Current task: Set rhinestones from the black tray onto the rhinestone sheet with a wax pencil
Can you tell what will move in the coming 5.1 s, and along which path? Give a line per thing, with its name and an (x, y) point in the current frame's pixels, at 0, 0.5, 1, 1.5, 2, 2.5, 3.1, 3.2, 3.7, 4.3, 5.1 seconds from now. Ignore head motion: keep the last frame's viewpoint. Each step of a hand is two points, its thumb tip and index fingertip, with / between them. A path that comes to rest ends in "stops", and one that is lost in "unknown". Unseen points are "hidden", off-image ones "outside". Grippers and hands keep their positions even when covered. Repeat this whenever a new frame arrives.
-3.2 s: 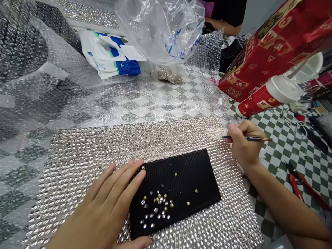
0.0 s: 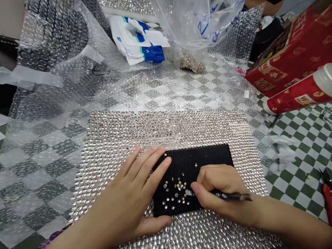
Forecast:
wax pencil: (219, 196) (266, 164) (263, 127) (300, 131) (223, 214) (275, 150) (262, 127) (275, 129) (225, 220) (220, 218) (247, 205)
left hand: (166, 208)/(170, 161) (168, 207)/(169, 161) (162, 200)/(170, 162) (166, 203)/(170, 161) (173, 211)/(171, 162) (170, 209)/(170, 162) (167, 204)/(171, 162) (168, 205)/(170, 162) (169, 208)/(169, 162) stops
right hand: (194, 182)/(223, 201) (240, 145)/(260, 169) (248, 115)/(256, 131) (274, 114)/(281, 136) (190, 200)/(219, 217) (246, 132)/(263, 157) (247, 113)/(254, 130) (262, 112)/(267, 132) (194, 205)/(217, 231) (191, 203)/(211, 226) (216, 182)/(240, 208)

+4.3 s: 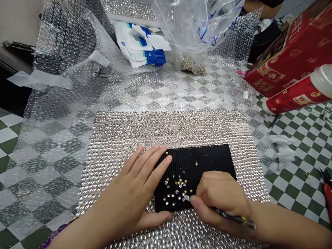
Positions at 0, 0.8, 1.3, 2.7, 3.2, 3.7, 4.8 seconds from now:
wax pencil: (219, 212) (245, 199) (265, 124) (211, 185) (210, 184) (225, 164) (277, 166)
right hand: (192, 198)/(210, 220) (215, 177)/(238, 202) (243, 116)/(256, 130) (188, 173)/(212, 190) (187, 173)/(212, 189) (203, 152)/(221, 165) (257, 143)/(264, 167)

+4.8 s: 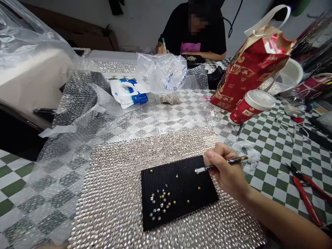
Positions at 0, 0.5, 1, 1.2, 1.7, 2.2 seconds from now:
wax pencil: (222, 164) (233, 144) (230, 142) (240, 145) (236, 145) (235, 147)
right hand: (206, 150)/(218, 167) (219, 134)/(226, 147) (227, 133)/(238, 143) (270, 143)/(274, 136) (258, 140)/(254, 132) (266, 138)/(263, 132)

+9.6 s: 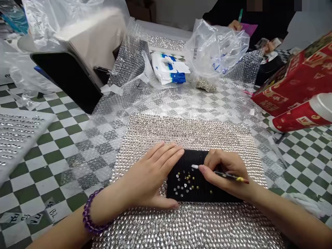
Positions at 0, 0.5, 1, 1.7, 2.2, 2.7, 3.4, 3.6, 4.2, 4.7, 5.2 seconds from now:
wax pencil: (220, 174) (218, 176) (219, 177) (270, 147) (261, 145) (243, 183) (215, 184) (219, 175) (238, 159) (287, 148) (267, 147)
left hand: (179, 207)/(185, 151) (176, 207)/(181, 150) (177, 207)/(181, 149) (174, 199)/(180, 149) (173, 193)/(178, 150) (177, 199)/(180, 151) (174, 201)/(181, 151) (175, 202)/(182, 151) (176, 204)/(181, 150) (174, 197)/(180, 151) (170, 193)/(178, 151)
right hand: (199, 166)/(211, 176) (199, 168)/(214, 182) (201, 168)/(216, 183) (254, 134)/(259, 148) (249, 135)/(254, 148) (224, 169)/(245, 189) (196, 175)/(216, 191) (201, 165)/(222, 180) (226, 144)/(238, 162) (270, 134)/(281, 151) (257, 137)/(269, 153)

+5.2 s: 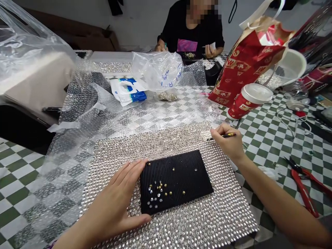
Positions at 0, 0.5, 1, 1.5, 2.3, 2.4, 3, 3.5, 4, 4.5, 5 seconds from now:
wax pencil: (221, 137) (222, 135) (231, 147) (176, 194) (175, 200) (176, 198) (224, 125) (217, 126) stops
left hand: (149, 209)/(146, 164) (149, 209)/(146, 165) (154, 215)/(147, 164) (154, 217)/(146, 164) (155, 216)/(146, 163) (156, 217)/(147, 163) (153, 211)/(146, 165) stops
right hand: (212, 131)/(223, 141) (213, 129)/(224, 139) (214, 138)/(226, 153) (162, 186)/(180, 199) (162, 193)/(181, 205) (162, 192)/(179, 206) (212, 119)/(225, 129) (208, 123)/(219, 130) stops

